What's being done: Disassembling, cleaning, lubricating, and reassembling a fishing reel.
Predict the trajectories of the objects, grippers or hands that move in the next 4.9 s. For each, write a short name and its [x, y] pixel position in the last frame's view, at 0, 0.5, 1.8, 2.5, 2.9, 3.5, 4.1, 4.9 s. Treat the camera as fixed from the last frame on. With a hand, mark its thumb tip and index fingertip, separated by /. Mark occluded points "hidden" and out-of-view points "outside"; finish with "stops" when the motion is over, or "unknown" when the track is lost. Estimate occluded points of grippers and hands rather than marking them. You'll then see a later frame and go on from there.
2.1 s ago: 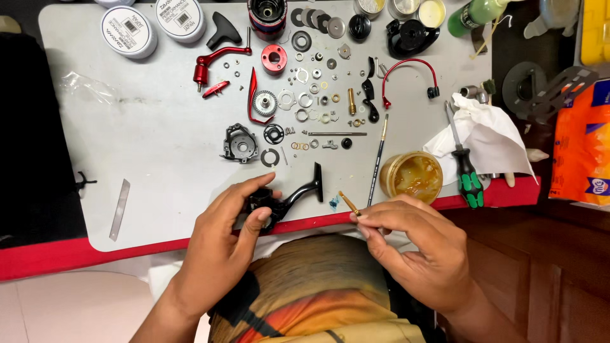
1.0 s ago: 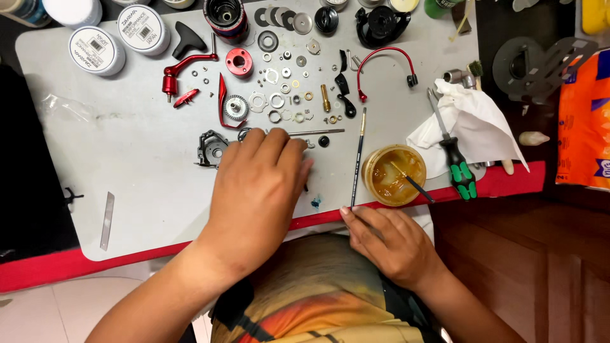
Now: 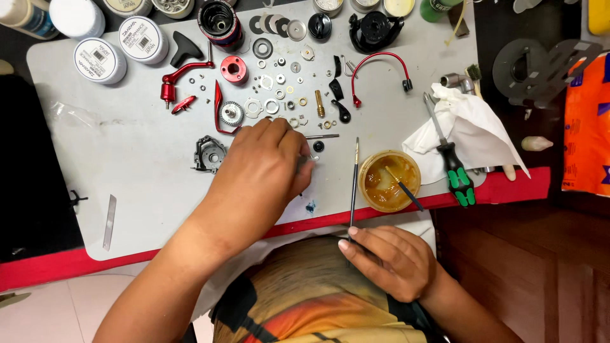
short black grease brush: [404, 189] [404, 189] [404, 189] [411, 192] [426, 196] [436, 189] [440, 200] [393, 225]
long dark blue paintbrush: [355, 187] [365, 342] [397, 281] [432, 220] [462, 211] [507, 197] [508, 203] [478, 248]
small grey metal slider block: [283, 216] [267, 272] [304, 250] [333, 227] [346, 220] [346, 214] [353, 214] [346, 215]
left hand: [310, 163]/[299, 156] [262, 280]/[265, 271] [300, 255]/[308, 247] [331, 229]/[332, 222] [345, 225]/[343, 216] [346, 218]/[345, 209] [352, 220]/[351, 210] [345, 220]/[346, 209]
right hand: [353, 252]/[344, 243] outside [384, 278]/[348, 249] [423, 211]/[417, 192] [435, 199]/[434, 191] [462, 193]/[461, 187] [473, 196]/[465, 205] [422, 231]/[424, 220]

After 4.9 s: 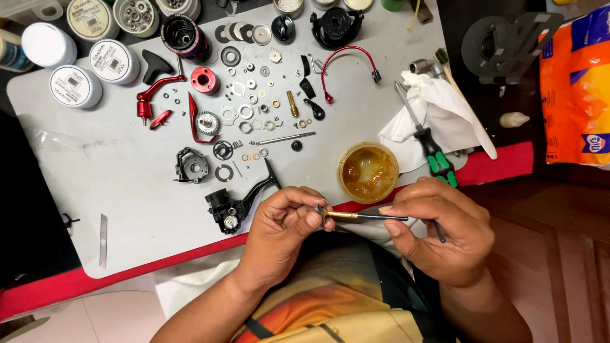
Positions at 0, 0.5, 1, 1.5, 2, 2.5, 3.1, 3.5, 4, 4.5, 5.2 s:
short black grease brush: [364, 216] [363, 221] [359, 232] [374, 234] [387, 172] [377, 178] stops
long dark blue paintbrush: [438, 231] [429, 253] [421, 267] [448, 271] [406, 204] [342, 293] [278, 281] [292, 240] [277, 196] [225, 160] [222, 195]
small grey metal slider block: [320, 212] [326, 214] [324, 214] [323, 218] [307, 221] [304, 262] [225, 264] [229, 243] [176, 233] [170, 223] [164, 226]
left hand: [318, 216]/[319, 206] [325, 222]/[325, 213] [322, 219]/[322, 213] [320, 222]/[322, 215] [302, 224]/[308, 215] [308, 268]/[303, 249] [233, 267]/[214, 249] [232, 250]/[225, 239] [179, 233]/[166, 235] [173, 224]/[165, 223] [167, 225]/[160, 223]
right hand: [388, 219]/[390, 209] [385, 228]/[385, 215] [386, 243]/[381, 232] [403, 245]/[401, 232] [393, 187]/[391, 179] [311, 277]/[307, 258] [231, 272]/[228, 266] [236, 249]/[237, 244] [242, 207]/[236, 202] [224, 172]/[235, 166] [214, 214]/[215, 205]

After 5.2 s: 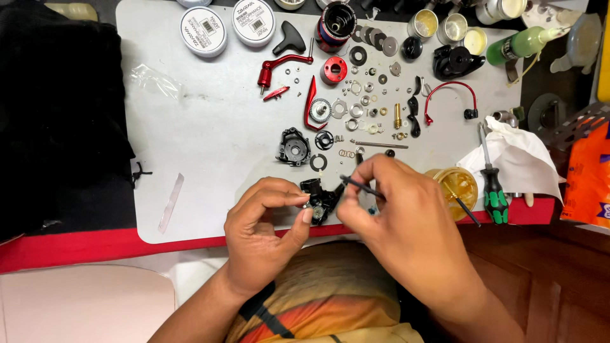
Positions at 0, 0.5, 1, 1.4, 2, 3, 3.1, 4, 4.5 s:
long dark blue paintbrush: [368, 189] [408, 224] [418, 219] [426, 230] [409, 250] [388, 251] [392, 244] [337, 225] [334, 223]
small grey metal slider block: [308, 206] [333, 213] [346, 214] [340, 218] [338, 223] [333, 220] [339, 218] [317, 215] [317, 215]
left hand: [310, 206]/[305, 202] [345, 218]/[339, 210] [362, 222]/[356, 205] [351, 224]/[349, 202] [340, 235]/[335, 205] [339, 243]/[328, 203] [328, 243]/[313, 198] [317, 231]/[303, 179] [315, 228]/[304, 181]
right hand: [352, 206]/[357, 197] [355, 235]/[361, 231] [363, 231]/[374, 229] [374, 232]/[376, 214] [365, 233]/[363, 219] [349, 226]/[356, 215] [350, 223]/[357, 211] [326, 229]/[324, 210] [327, 231]/[322, 210]

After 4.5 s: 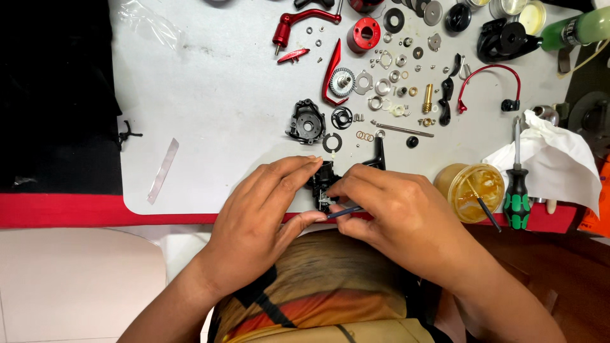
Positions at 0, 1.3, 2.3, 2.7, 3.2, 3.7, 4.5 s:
long dark blue paintbrush: [347, 212] [349, 213] [351, 209] [570, 250] outside [604, 167] outside
open jar of amber grease: [470, 192] [470, 192] [470, 192] [470, 192] [470, 192] [475, 186] [507, 147]
left hand: [326, 216]/[320, 162] [324, 212]/[320, 164] [325, 212]/[323, 162] [333, 220]/[328, 162] [304, 202]/[289, 156] [322, 201]/[303, 161] [310, 187]/[308, 157]
right hand: [338, 220]/[335, 196] [337, 223]/[334, 199] [341, 215]/[338, 203] [549, 239]/[463, 231] outside [470, 203]/[556, 163] [524, 233]/[548, 214]

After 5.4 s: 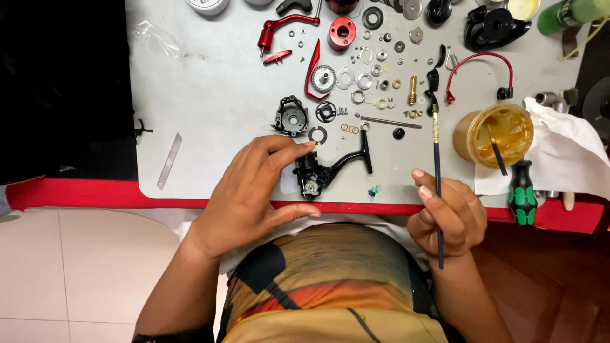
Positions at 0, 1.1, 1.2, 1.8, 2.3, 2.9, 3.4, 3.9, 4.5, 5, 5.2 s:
long dark blue paintbrush: [437, 181] [431, 174] [432, 175] [434, 177] [488, 174] [462, 180] [436, 165] stops
long steel main shaft: [392, 122] [392, 122] [392, 122] [392, 122] [392, 122] [392, 122] [392, 122] [392, 122] [393, 125] [438, 140] [449, 170]
left hand: [322, 214]/[309, 146] [320, 203]/[310, 143] [320, 204]/[310, 144] [321, 204]/[311, 145] [319, 203]/[312, 145] [320, 202]/[314, 147] [317, 201]/[313, 148] stops
right hand: [428, 211]/[426, 197] [424, 209]/[423, 187] [426, 207]/[423, 188] [428, 208]/[424, 188] [410, 185]/[416, 174] [435, 210]/[443, 189] [436, 180]/[440, 166] [418, 131]/[425, 129] [427, 133]/[429, 132] [463, 159]/[479, 155] [483, 186]/[490, 181]

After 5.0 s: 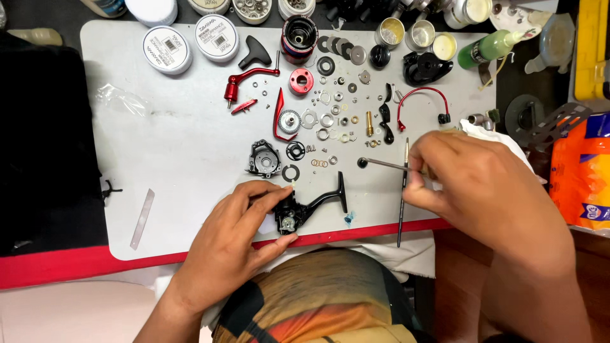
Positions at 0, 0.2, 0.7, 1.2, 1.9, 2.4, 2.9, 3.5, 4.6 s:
black reel body: [301, 210] [301, 211] [302, 213] [299, 213] [299, 211] [300, 211] [303, 212] [296, 218] [329, 285]
small grey metal slider block: [288, 224] [288, 225] [285, 224] [282, 224] [284, 221] [285, 222] [287, 223] [281, 231] [303, 276]
long steel main shaft: [396, 166] [409, 190] [376, 202] [400, 190] [367, 166] [340, 203] [402, 207] [404, 209] [349, 238]
left hand: [295, 233]/[288, 188] [294, 235]/[289, 190] [290, 236]/[286, 193] [288, 234]/[285, 194] [289, 235]/[283, 187] [300, 251]/[295, 228] [307, 238]/[276, 197] [306, 233]/[280, 197] [319, 307]/[332, 244]
right hand: [419, 180]/[431, 177] [439, 202]/[444, 197] [385, 209]/[382, 203] [409, 192]/[417, 185] [401, 146]/[397, 141] [373, 185]/[370, 182] [442, 198]/[440, 193] [440, 202]/[440, 194] [364, 228]/[361, 226]

